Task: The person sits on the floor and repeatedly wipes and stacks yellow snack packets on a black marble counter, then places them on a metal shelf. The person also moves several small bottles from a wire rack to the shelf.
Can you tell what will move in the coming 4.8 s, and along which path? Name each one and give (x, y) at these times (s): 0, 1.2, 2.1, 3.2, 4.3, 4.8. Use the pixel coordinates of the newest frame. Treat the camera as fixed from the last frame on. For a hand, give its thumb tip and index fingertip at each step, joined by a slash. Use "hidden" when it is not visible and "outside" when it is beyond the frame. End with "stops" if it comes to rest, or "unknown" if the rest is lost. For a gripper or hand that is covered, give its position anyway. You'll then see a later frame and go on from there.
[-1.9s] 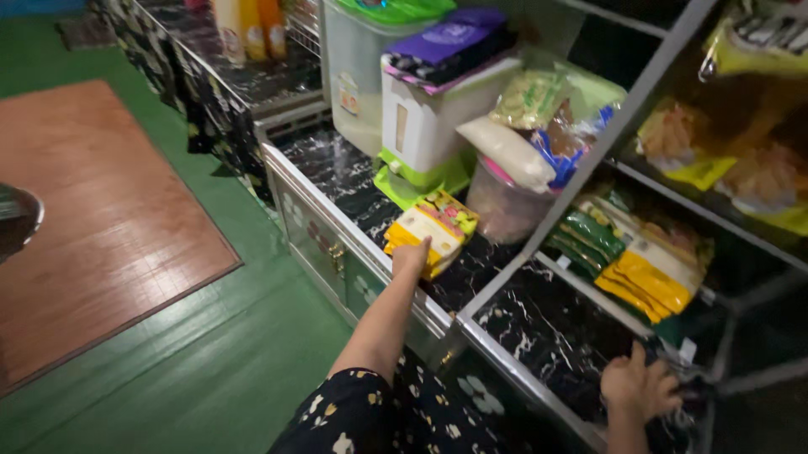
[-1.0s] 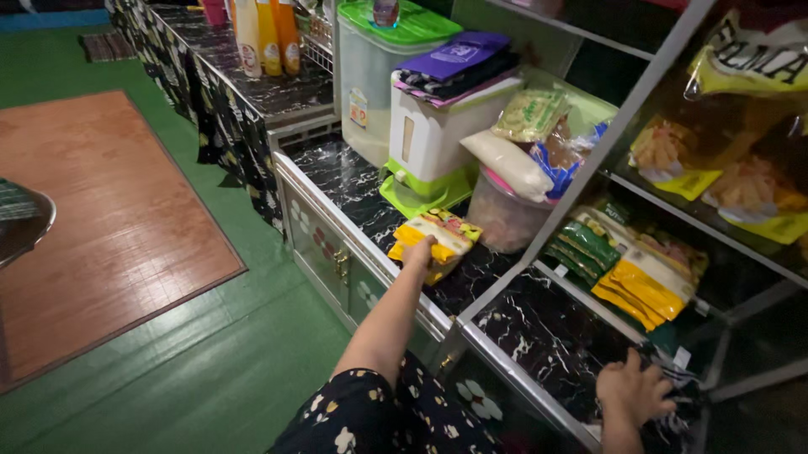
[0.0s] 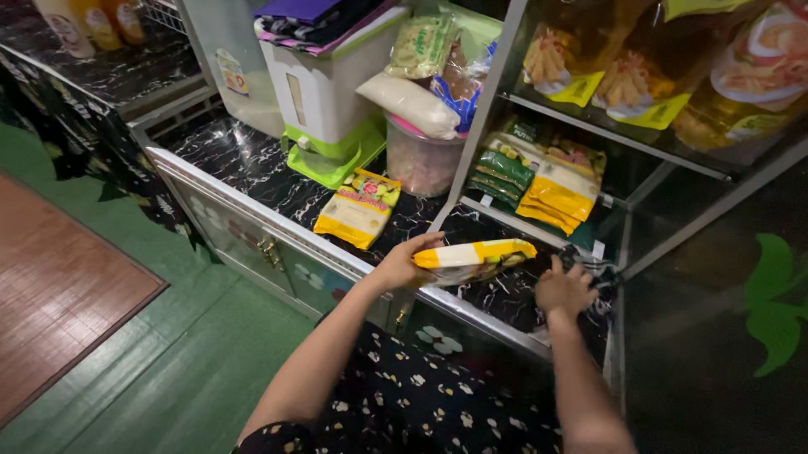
yellow and white Rose Brand packet: (475, 257) (492, 275) (484, 266) (489, 267) (509, 255) (498, 251)
black and white striped cloth: (590, 270) (608, 271) stops
left hand: (432, 281)/(440, 237) (443, 255)/(441, 245) (441, 231)/(444, 231) (465, 250)/(459, 227) (515, 225)/(494, 215) (462, 245)/(458, 233)
right hand: (549, 274)/(558, 257) (552, 271)/(549, 270) (542, 258)/(543, 259) (526, 263)/(541, 244) (511, 284)/(531, 256) (521, 277)/(527, 228)

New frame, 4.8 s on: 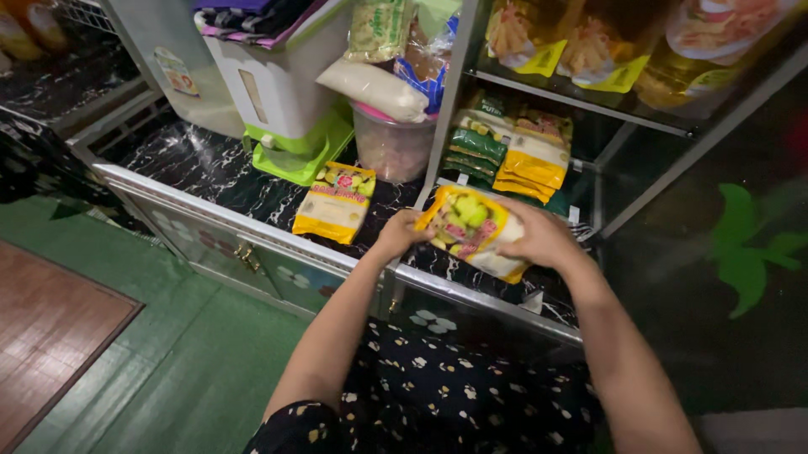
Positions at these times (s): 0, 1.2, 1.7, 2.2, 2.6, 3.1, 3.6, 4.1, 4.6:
yellow and white Rose Brand packet: (473, 232) (465, 251) (470, 251) (471, 259) (472, 259) (468, 260) (463, 261) (449, 253) (464, 269)
left hand: (437, 230)/(431, 219) (420, 232)/(409, 224) (440, 229)/(439, 219) (456, 233)/(454, 231) (466, 232)/(471, 225) (466, 234)/(467, 230) (441, 239)/(436, 231) (437, 301)/(420, 276) (443, 259)/(425, 252)
right hand: (499, 255)/(499, 205) (518, 256)/(522, 248) (507, 248)/(512, 233) (501, 248)/(505, 240) (502, 250)/(505, 241) (502, 252)/(508, 248) (500, 249)/(499, 246) (451, 269)/(451, 230) (471, 256)/(461, 256)

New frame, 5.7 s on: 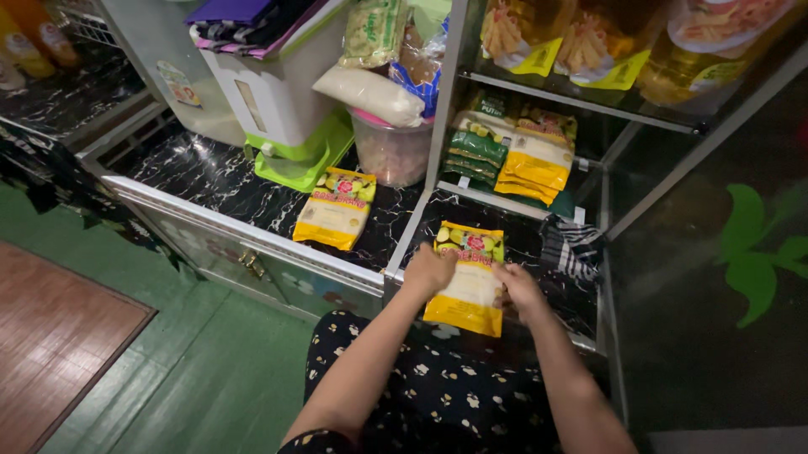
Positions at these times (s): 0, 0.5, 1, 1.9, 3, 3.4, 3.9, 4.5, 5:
black and white striped cloth: (569, 247) (569, 247) (569, 247) (569, 247) (471, 243) (454, 229) (453, 226) (533, 238) (533, 238)
left hand: (451, 251)/(425, 251) (451, 231)/(427, 240) (452, 232)/(429, 237) (454, 234)/(435, 244) (450, 262)/(439, 232) (445, 263)/(443, 242) (440, 255)/(434, 232) (440, 242)/(433, 221) (441, 245)/(434, 223)
right hand: (496, 266)/(493, 274) (493, 255)/(491, 268) (491, 252)/(495, 266) (493, 285)/(497, 290) (476, 274)/(477, 258) (444, 247)/(455, 226) (445, 258)/(452, 241) (525, 177)/(555, 150) (504, 144)/(532, 126)

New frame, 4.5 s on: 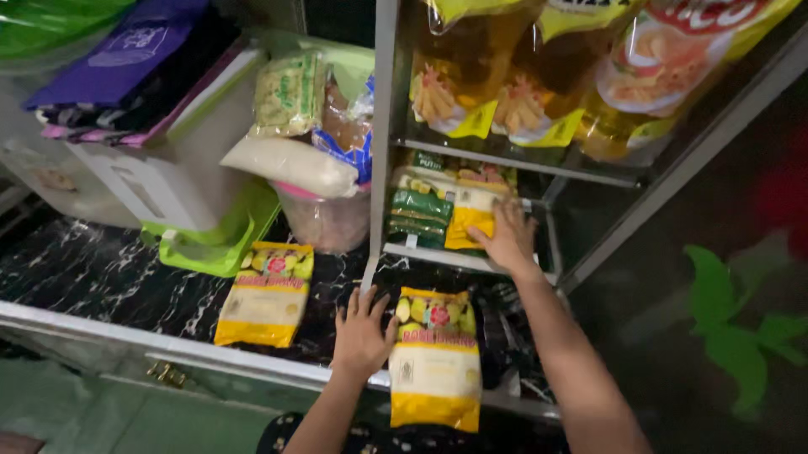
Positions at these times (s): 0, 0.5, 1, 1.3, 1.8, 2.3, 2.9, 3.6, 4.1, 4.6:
black and white striped cloth: (496, 338) (496, 338) (496, 338) (496, 338) (496, 338) (496, 338) (496, 338) (496, 338) (493, 322) (401, 381)
right hand: (476, 230)/(502, 199) (449, 194)/(474, 172) (504, 194)/(508, 198) (496, 194)/(503, 199) (504, 192)/(507, 188) (495, 207)/(515, 195) (495, 181)/(501, 169) (548, 194)/(515, 195) (484, 291)/(497, 280) (424, 358)/(425, 338)

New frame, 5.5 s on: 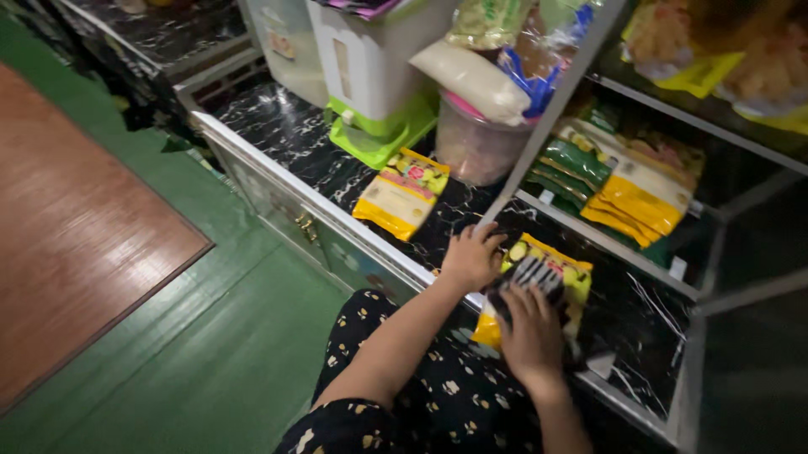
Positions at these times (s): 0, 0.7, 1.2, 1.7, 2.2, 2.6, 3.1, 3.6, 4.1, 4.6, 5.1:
black and white striped cloth: (530, 288) (533, 245) (541, 280) (549, 273) (554, 283) (554, 277) (542, 269) (519, 293) (570, 259) (522, 313) (548, 257)
right hand: (499, 315)/(507, 291) (519, 257)/(527, 236) (528, 290)/(541, 267) (534, 274)/(550, 254) (541, 288)/(560, 271) (540, 281)/(554, 263) (526, 272)/(536, 254) (494, 314)/(504, 293) (555, 260)/(571, 247) (508, 341)/(509, 313) (532, 254)/(544, 237)

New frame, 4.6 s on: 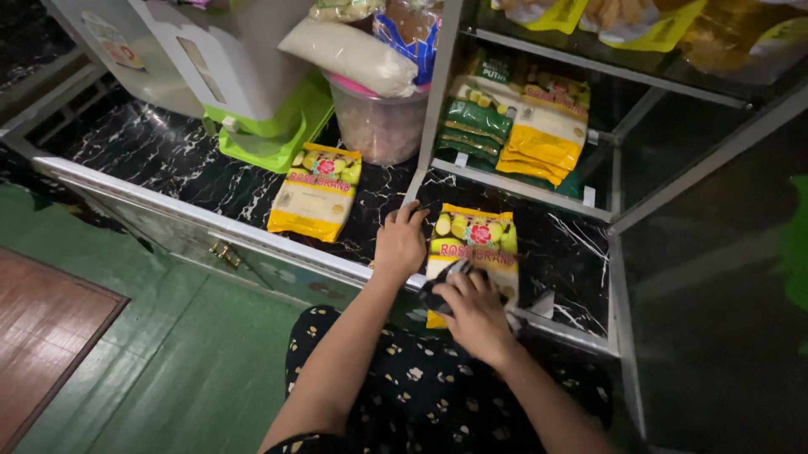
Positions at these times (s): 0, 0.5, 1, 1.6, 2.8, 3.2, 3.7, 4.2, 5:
yellow and white Rose Brand packet: (472, 266) (472, 266) (472, 266) (479, 271) (478, 276) (469, 288) (560, 206) (556, 121) (550, 129)
black and white striped cloth: (451, 285) (465, 222) (467, 294) (578, 306) stops
left hand: (419, 232)/(424, 210) (420, 235)/(424, 214) (428, 233)/(427, 214) (438, 247)/(426, 225) (449, 300)/(461, 299) (416, 278)/(417, 303) (441, 229)/(411, 195) stops
right hand: (443, 317)/(438, 290) (450, 224)/(456, 204) (452, 323)/(456, 297) (533, 265)/(553, 242) (559, 326)/(495, 310) (500, 364)/(507, 316) (596, 238)/(593, 211) (586, 120)/(575, 125) (582, 86)/(571, 88)

